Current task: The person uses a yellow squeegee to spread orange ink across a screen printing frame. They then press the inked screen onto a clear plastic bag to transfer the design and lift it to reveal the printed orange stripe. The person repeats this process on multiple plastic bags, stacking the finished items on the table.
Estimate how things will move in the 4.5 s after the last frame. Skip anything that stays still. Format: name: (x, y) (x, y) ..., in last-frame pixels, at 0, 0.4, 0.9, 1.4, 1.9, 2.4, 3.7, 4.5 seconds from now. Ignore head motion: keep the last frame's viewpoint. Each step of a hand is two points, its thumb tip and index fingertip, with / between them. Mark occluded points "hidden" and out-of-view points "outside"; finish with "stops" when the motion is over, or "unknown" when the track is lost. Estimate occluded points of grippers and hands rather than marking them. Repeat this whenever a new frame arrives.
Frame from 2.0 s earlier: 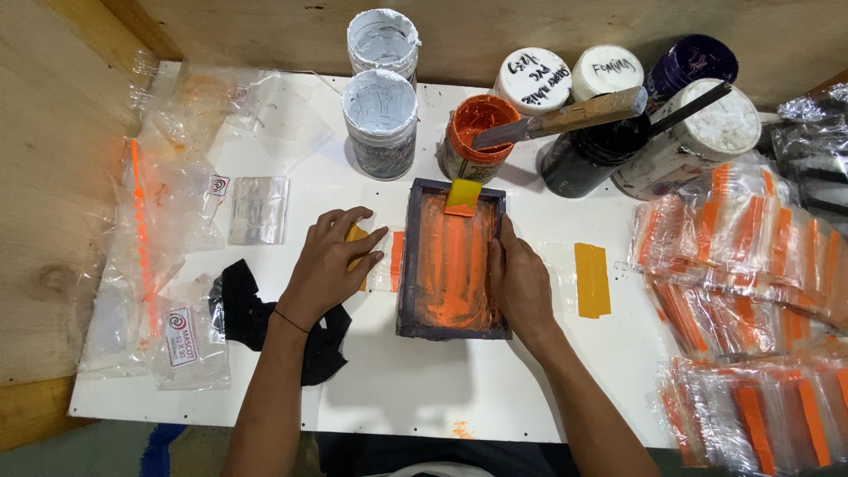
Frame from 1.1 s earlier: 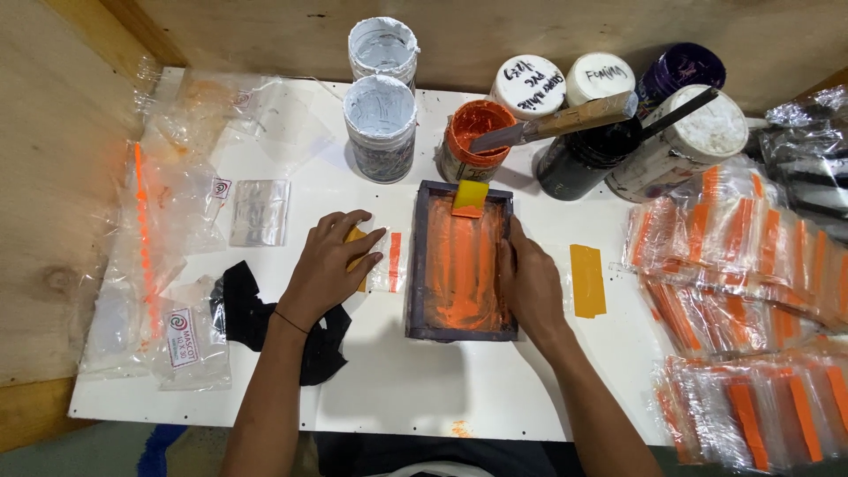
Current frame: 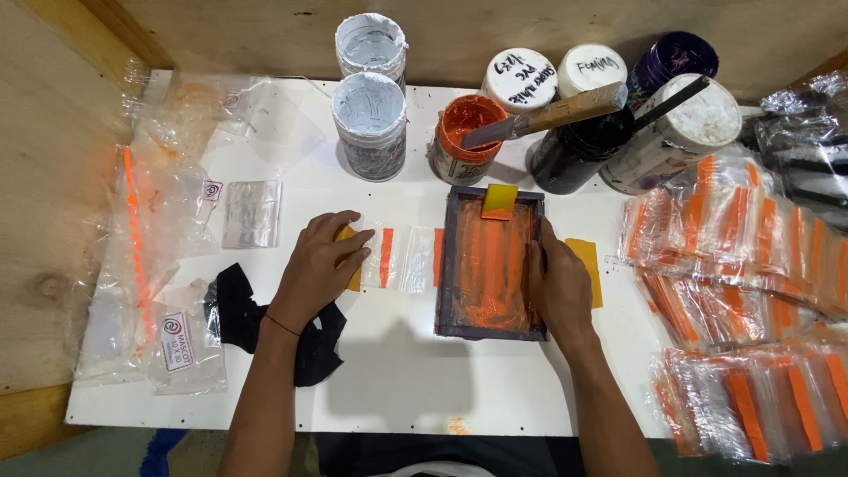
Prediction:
yellow squeegee: (498, 200) (498, 200) (498, 200) (498, 200) (498, 200) (494, 209) (502, 270) (492, 208)
left hand: (366, 251)/(374, 233) (366, 251)/(374, 234) (366, 251)/(374, 233) (366, 251)/(374, 234) (367, 246)/(374, 229) (481, 348)/(483, 345) (481, 339)/(486, 344) (477, 341)/(485, 342)
right hand: (535, 246)/(542, 222) (534, 248)/(541, 223) (533, 248)/(539, 224) (533, 246)/(541, 223) (524, 219)/(529, 204) (502, 208)/(502, 194) (517, 274)/(507, 267) (515, 208)/(509, 191)

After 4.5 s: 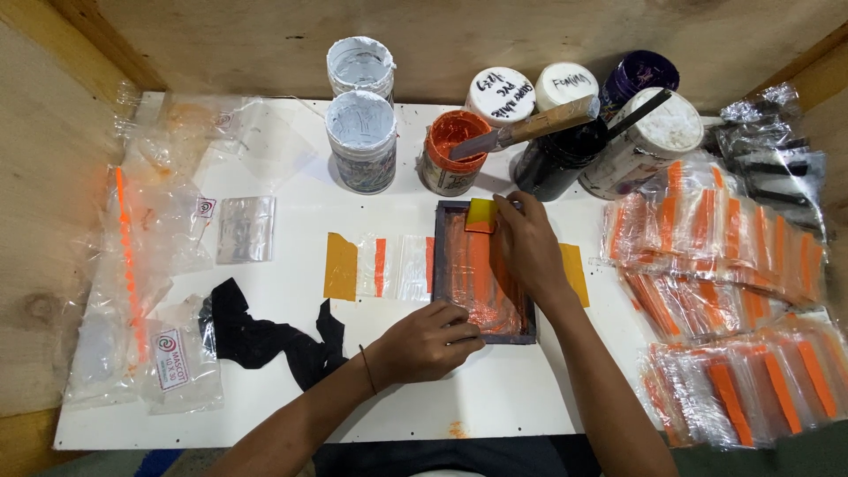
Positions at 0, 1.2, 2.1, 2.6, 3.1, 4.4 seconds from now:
dark wooden screen printing frame with orange ink: (482, 273) (482, 274) (485, 271) (487, 270) (489, 270) (534, 276)
left hand: (472, 344)/(480, 344) (362, 243)/(366, 234) stops
right hand: (502, 215)/(496, 199) (519, 240)/(527, 218) (522, 242)/(528, 219) (524, 241)/(529, 218) (526, 241)/(530, 217) (572, 245)/(578, 221)

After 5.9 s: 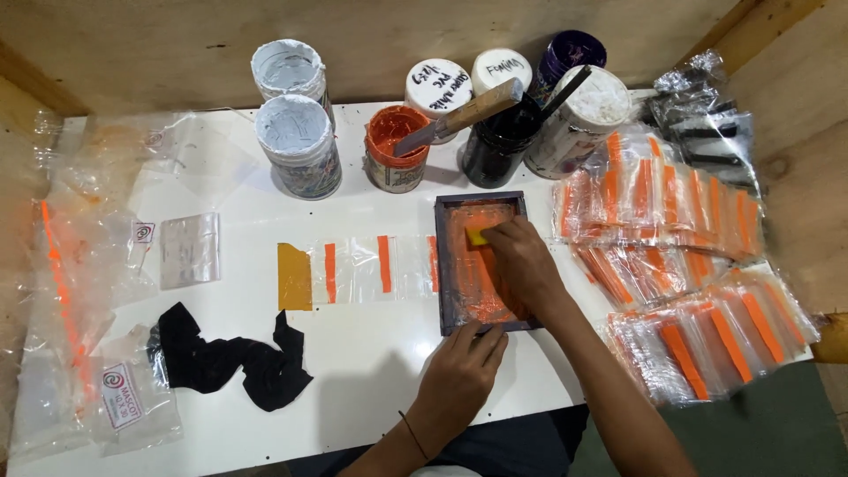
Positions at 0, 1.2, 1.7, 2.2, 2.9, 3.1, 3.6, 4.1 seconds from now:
yellow squeegee: (477, 236) (491, 238) (482, 206) stops
left hand: (492, 352)/(503, 333) (499, 360)/(501, 340) (503, 358)/(503, 339) (396, 264)/(400, 259) (308, 238)/(308, 233) (310, 240)/(312, 235) stops
right hand: (492, 246)/(483, 233) (509, 253)/(483, 238) (502, 210)/(499, 186) (513, 219)/(527, 199) (514, 222)/(522, 201) stops

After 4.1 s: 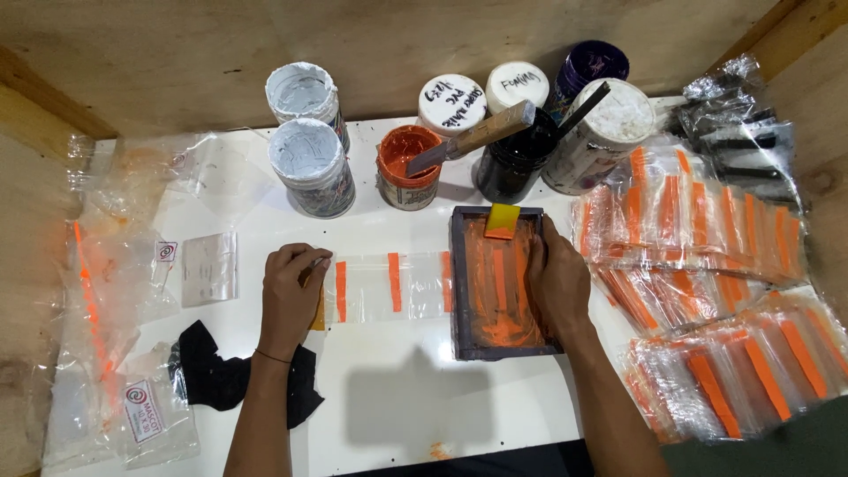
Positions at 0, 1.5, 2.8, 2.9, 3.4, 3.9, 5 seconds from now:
dark wooden screen printing frame with orange ink: (504, 282) (505, 286) (448, 380) stops
clear plastic bag strip with orange stripes: (416, 285) (416, 283) (419, 283) (421, 282) (420, 269) (481, 252) (847, 386)
left hand: (325, 260)/(329, 255) (324, 259)/(328, 252) (327, 266)/(328, 255) (327, 266)/(328, 256) (326, 259)/(327, 253) (370, 275)/(363, 271) (692, 402)/(711, 380)
right hand: (536, 240)/(544, 218) (532, 233)/(539, 211) (510, 254)/(499, 236) (519, 259)/(513, 243) (517, 257)/(518, 248) (598, 253)/(606, 230) outside

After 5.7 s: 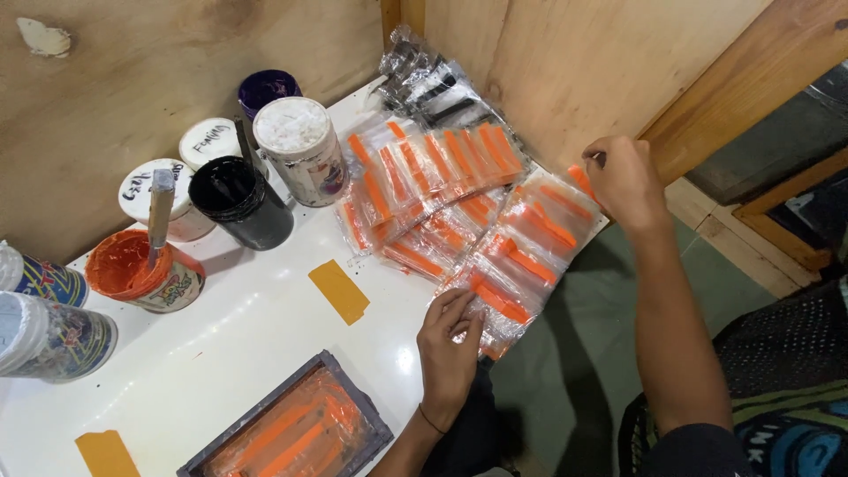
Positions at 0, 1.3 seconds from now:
clear plastic bag strip with orange stripes: (533, 242) (518, 254)
right hand: (608, 165)/(605, 179) (567, 183)/(555, 185)

